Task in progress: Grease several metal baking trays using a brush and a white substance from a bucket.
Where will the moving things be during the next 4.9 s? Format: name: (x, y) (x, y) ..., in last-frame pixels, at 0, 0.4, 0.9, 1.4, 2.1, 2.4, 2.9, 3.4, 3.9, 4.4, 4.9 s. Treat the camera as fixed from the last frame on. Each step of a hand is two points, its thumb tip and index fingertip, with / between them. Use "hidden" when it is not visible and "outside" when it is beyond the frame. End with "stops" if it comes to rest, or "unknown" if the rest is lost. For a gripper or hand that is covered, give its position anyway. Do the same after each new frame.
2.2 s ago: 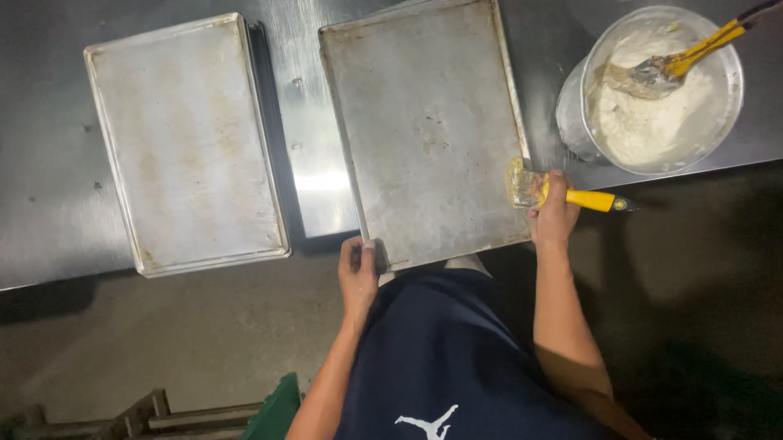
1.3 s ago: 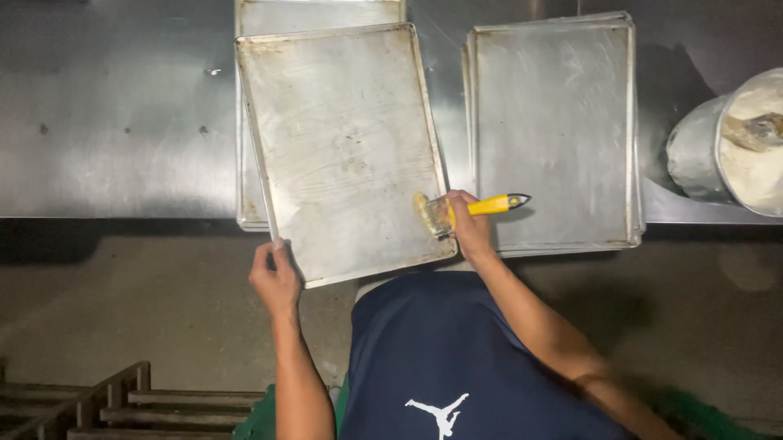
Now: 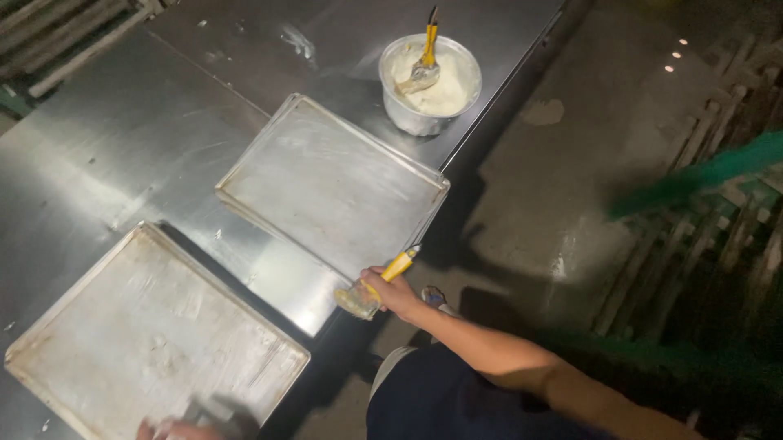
yellow-handled brush: (377, 281) (458, 220) (531, 210) (505, 203) (438, 80) (450, 98) (440, 189) (384, 263) (383, 218) (390, 157) (345, 229)
left hand: (187, 397)/(174, 392) (325, 260)/(292, 255) (319, 264)/(286, 256) (321, 263)/(290, 253) (322, 268)/(288, 253) (320, 264)/(286, 250) stops
right hand: (363, 273)/(360, 286) (446, 212)/(439, 221) (525, 196)/(517, 204) (493, 191)/(486, 201) (429, 85)/(443, 86) (437, 95)/(437, 94) (428, 182)/(424, 178) (370, 258)/(365, 254) (371, 211)/(368, 213) (379, 151)/(379, 152) (332, 226)/(328, 224)

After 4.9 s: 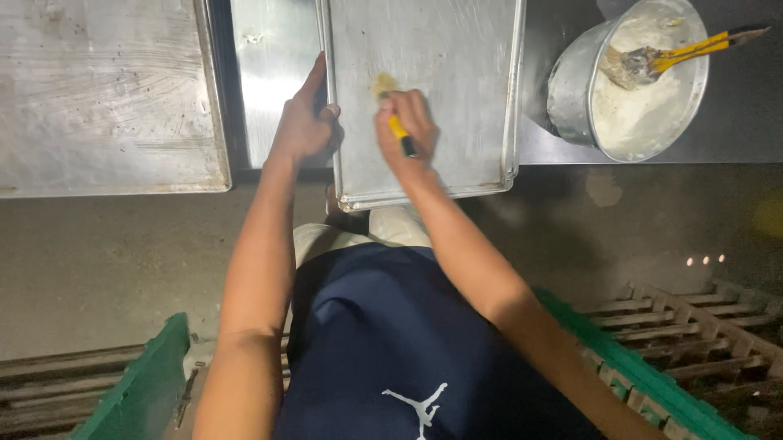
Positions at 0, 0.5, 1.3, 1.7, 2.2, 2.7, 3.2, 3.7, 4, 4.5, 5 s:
yellow-handled brush: (395, 120) (424, 73) (494, 20) (365, 38) outside outside outside outside outside (529, 128) (498, 131)
metal baking tray: (423, 64) (423, 64) (423, 64) (423, 64) (423, 64) (423, 64) (423, 64) (423, 64) (423, 64) (432, 67) (359, 70)
left hand: (333, 109)/(319, 50) (331, 118)/(317, 61) (327, 115)/(315, 57) (329, 112)/(315, 54) (328, 117)/(314, 52) (330, 112)/(316, 51) (329, 118)/(314, 58) (331, 114)/(315, 54) (334, 112)/(317, 55) (365, 133)/(352, 128) (242, 134)/(228, 126)
right hand: (388, 102)/(387, 94) (418, 62)/(417, 63) (495, 6)/(498, 9) (358, 17)/(363, 11) outside outside outside outside outside (531, 106)/(516, 107) (500, 106)/(486, 103)

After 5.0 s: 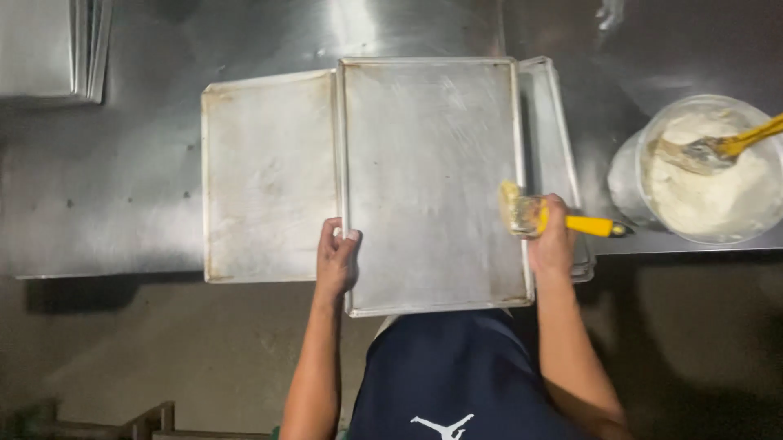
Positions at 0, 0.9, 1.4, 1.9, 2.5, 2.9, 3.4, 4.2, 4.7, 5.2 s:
yellow-handled brush: (558, 219) (343, 214) (421, 257) (616, 269) (711, 157) (704, 219) (589, 258) (533, 270) (436, 269) (526, 236)
metal baking tray: (434, 186) (268, 175) stops
left hand: (355, 233)/(347, 229) (201, 222)/(191, 208) (265, 264)/(258, 247) (429, 227)/(410, 191) (424, 227)/(409, 189) (423, 226)/(411, 183) (424, 222)/(406, 175) (431, 222)/(410, 176) (432, 218)/(410, 173) (426, 216)/(407, 172)
right hand: (554, 198)/(542, 197) (334, 197)/(329, 204) (420, 239)/(408, 240) (617, 248)/(605, 244) (689, 165)/(699, 177) (713, 201)/(692, 191) (592, 246)/(592, 234) (533, 259)/(530, 250) (428, 252)/(431, 247) (519, 218)/(514, 217)

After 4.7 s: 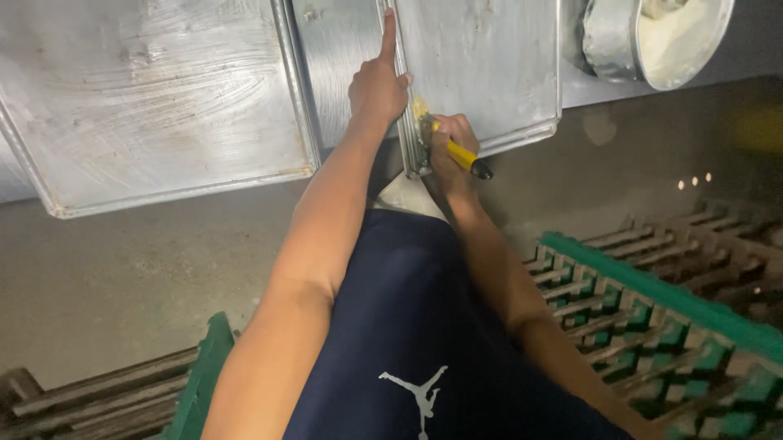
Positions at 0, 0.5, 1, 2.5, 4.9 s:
yellow-handled brush: (449, 144) (529, 96) (562, 32) hidden outside
left hand: (408, 78)/(384, 8) (399, 76)/(379, 6) (398, 71)/(380, 4) (391, 71)/(372, 11) (381, 60)/(364, 3)
right hand: (443, 124)/(434, 118) (527, 73)/(516, 73) (565, 11)/(560, 12) unknown

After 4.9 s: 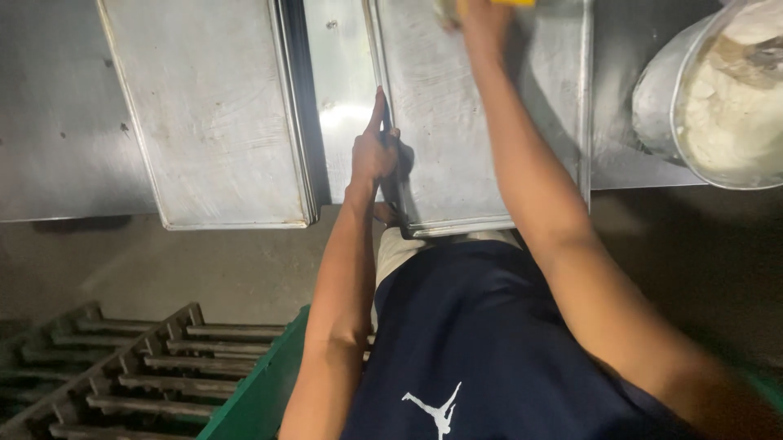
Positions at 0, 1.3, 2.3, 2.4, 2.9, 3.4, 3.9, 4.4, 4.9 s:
yellow-handled brush: (489, 6) (578, 182) (298, 217) (319, 220) (375, 241) (465, 223) (587, 217) (557, 221) (414, 232)
metal baking tray: (482, 88) (446, 91) (187, 119) (189, 117) (190, 107) (208, 159) stops
left hand: (393, 131)/(376, 88) (352, 181)/(356, 180) (137, 199)/(129, 188) (133, 201)/(129, 190) (132, 201)/(133, 190) (265, 214)/(259, 194) (394, 174)/(376, 121) (395, 174)/(375, 112) (402, 170)/(378, 110)
right hand: outside (580, 157)/(564, 157) (280, 198)/(279, 206) (306, 204)/(303, 209) (370, 223)/(364, 220) (458, 204)/(447, 207) (587, 197)/(585, 198) (559, 203)/(558, 200) (404, 213)/(405, 210)

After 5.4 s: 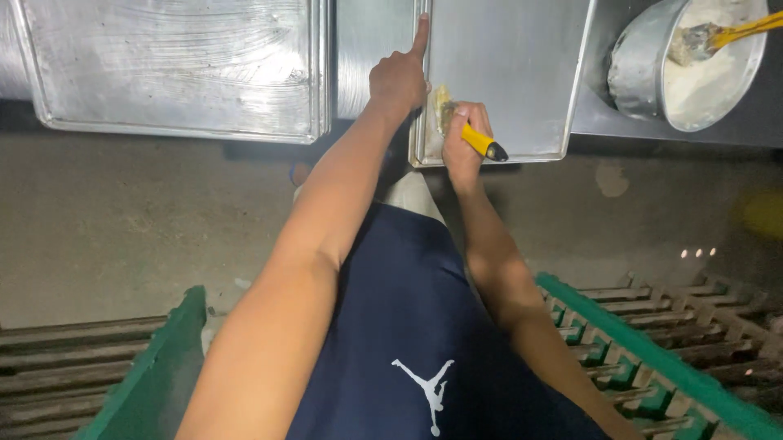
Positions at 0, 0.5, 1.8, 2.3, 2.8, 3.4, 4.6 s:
yellow-handled brush: (469, 130) (596, 82) (545, 40) (578, 5) outside outside outside
right hand: (463, 107)/(456, 109) (595, 65)/(590, 75) (545, 16)/(537, 35) outside outside outside outside

